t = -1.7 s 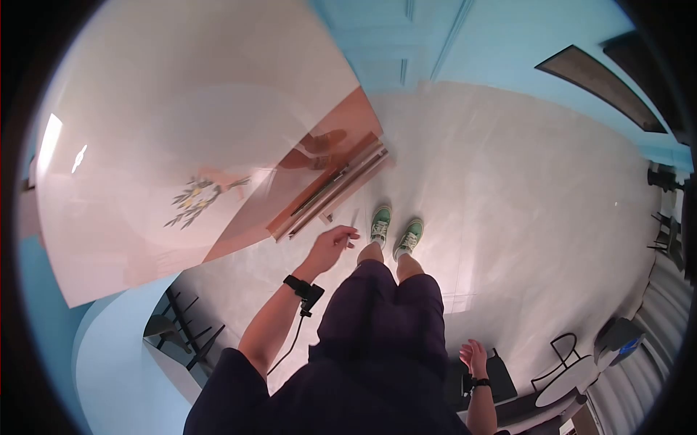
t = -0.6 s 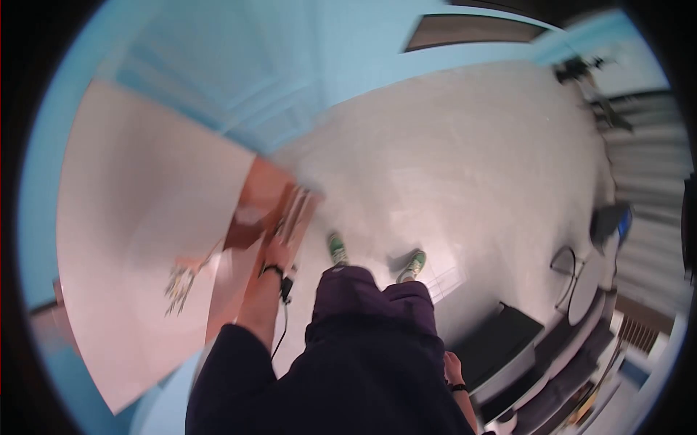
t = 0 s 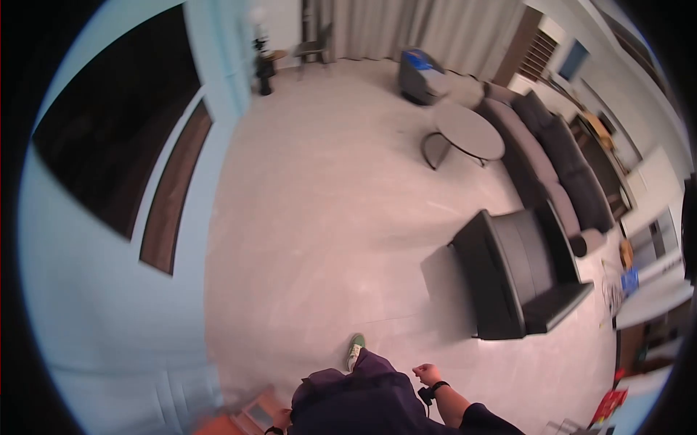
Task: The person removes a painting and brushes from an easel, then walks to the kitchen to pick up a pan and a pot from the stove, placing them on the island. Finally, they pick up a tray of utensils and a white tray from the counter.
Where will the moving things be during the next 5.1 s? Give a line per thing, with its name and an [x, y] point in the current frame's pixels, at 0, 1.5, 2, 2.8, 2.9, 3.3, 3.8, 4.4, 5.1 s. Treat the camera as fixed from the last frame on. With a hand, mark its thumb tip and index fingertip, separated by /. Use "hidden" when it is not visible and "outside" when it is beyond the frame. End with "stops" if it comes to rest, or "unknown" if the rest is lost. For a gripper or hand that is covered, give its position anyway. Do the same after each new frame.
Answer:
left hand: [290, 409]/[291, 413] [338, 160]/[336, 162] [340, 136]/[339, 138] [346, 75]/[347, 75] [343, 79]/[343, 79] [344, 74]/[342, 74] [341, 55]/[341, 55] [353, 37]/[353, 37] [376, 34]/[376, 34]
right hand: [415, 367]/[416, 373] [428, 200]/[428, 207] [427, 122]/[428, 125] [404, 100]/[404, 102] [402, 97]/[402, 100] [401, 65]/[401, 67] [393, 54]/[393, 56] [400, 53]/[404, 56] [406, 46]/[405, 49]

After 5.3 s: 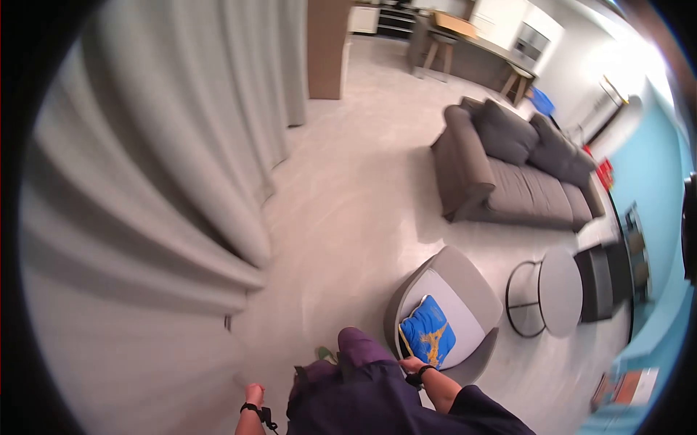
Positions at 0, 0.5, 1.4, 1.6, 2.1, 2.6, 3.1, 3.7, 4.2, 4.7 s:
left hand: [260, 387]/[263, 389] [263, 270]/[267, 269] [308, 155]/[308, 158] [330, 105]/[333, 108] [342, 95]/[344, 97] [355, 84]/[354, 87] [373, 46]/[375, 47] [376, 51]/[376, 52] [371, 28]/[371, 30] [367, 30]/[368, 31]
right hand: [397, 362]/[402, 365] [386, 314]/[390, 321] [404, 177]/[403, 181] [400, 157]/[398, 161] [417, 111]/[415, 114] [418, 87]/[417, 90] [417, 71]/[415, 73] [421, 50]/[421, 52] [411, 41]/[410, 44] [403, 37]/[402, 38]

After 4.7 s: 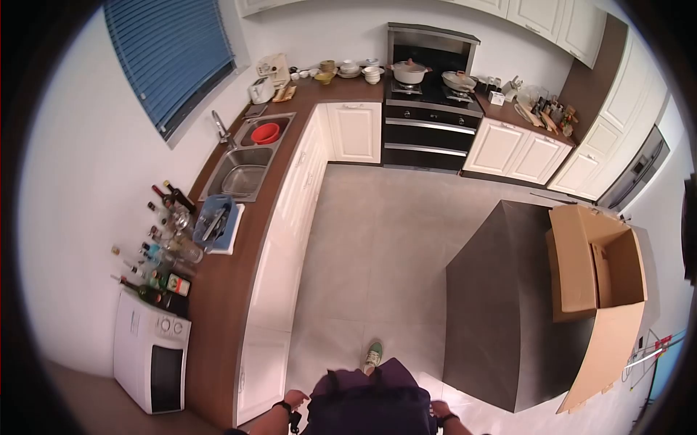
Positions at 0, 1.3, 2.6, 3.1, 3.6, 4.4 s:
left hand: [306, 398]/[309, 398] [359, 169]/[362, 173] [468, 88]/[470, 91] [463, 89]/[466, 93] unknown
right hand: [428, 401]/[424, 402] [434, 252]/[432, 256] [479, 176]/[476, 180] [503, 179]/[500, 182] unknown

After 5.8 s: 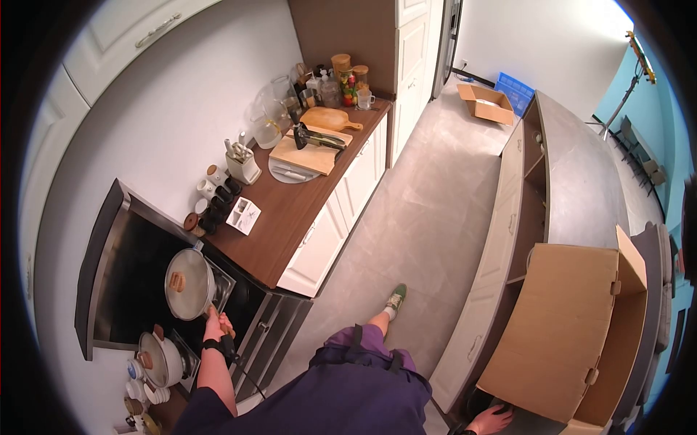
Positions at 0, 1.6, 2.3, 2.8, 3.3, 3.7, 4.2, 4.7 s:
cream frying pan with wooden handle: [192, 284] hidden [353, 238] [410, 205] [432, 153] [452, 125] [475, 96] [516, 83]
glass lid with wooden knob: [184, 283] hidden [360, 237] [422, 195] [442, 137] [463, 113] [484, 86] [524, 74]

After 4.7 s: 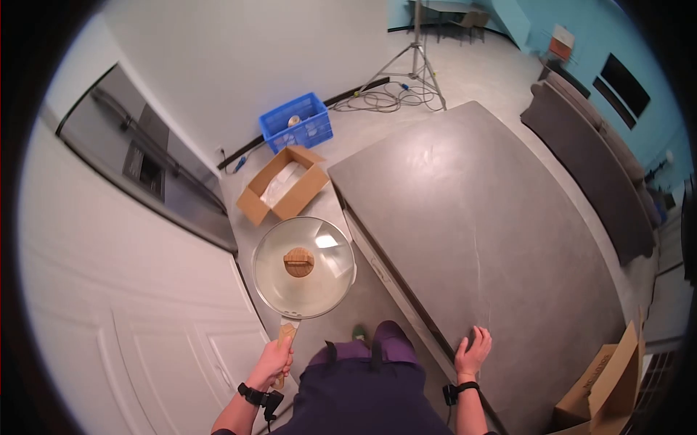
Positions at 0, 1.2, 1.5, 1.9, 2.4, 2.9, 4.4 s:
cream frying pan with wooden handle: [304, 268] [420, 166] stops
glass lid with wooden knob: [302, 265] [424, 147] [422, 150] [421, 136] [424, 141] [420, 141] [423, 158]
left hand: [290, 339]/[292, 353] [381, 174]/[370, 186] [377, 177]/[368, 189] [400, 140]/[399, 134] [420, 128]/[423, 126] [420, 127]/[421, 124] [403, 219]/[406, 219]
right hand: [467, 340]/[478, 329] [466, 293]/[476, 291] [462, 292]/[472, 292] [460, 292]/[471, 292] [462, 294]/[471, 295] [462, 295]/[471, 295] [437, 345]/[443, 346]

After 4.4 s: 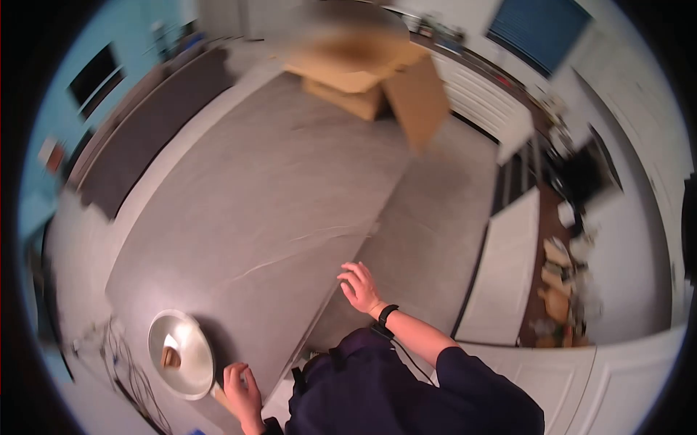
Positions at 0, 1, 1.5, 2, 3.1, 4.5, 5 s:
large open cardboard box: [365, 78] [365, 78] [365, 78] [365, 78] [411, 119] [427, 318] [411, 362]
left hand: [247, 372]/[246, 369] [338, 297]/[333, 295] [426, 194]/[423, 198] [415, 59]/[409, 56] [488, 163]/[483, 171] [505, 297]/[501, 298] [483, 351]/[480, 351]
right hand: [348, 282]/[347, 275] [461, 341]/[461, 339] [498, 266]/[496, 264] [504, 235]/[501, 235] [481, 148]/[481, 150] [446, 183]/[445, 184] [413, 216]/[412, 218]

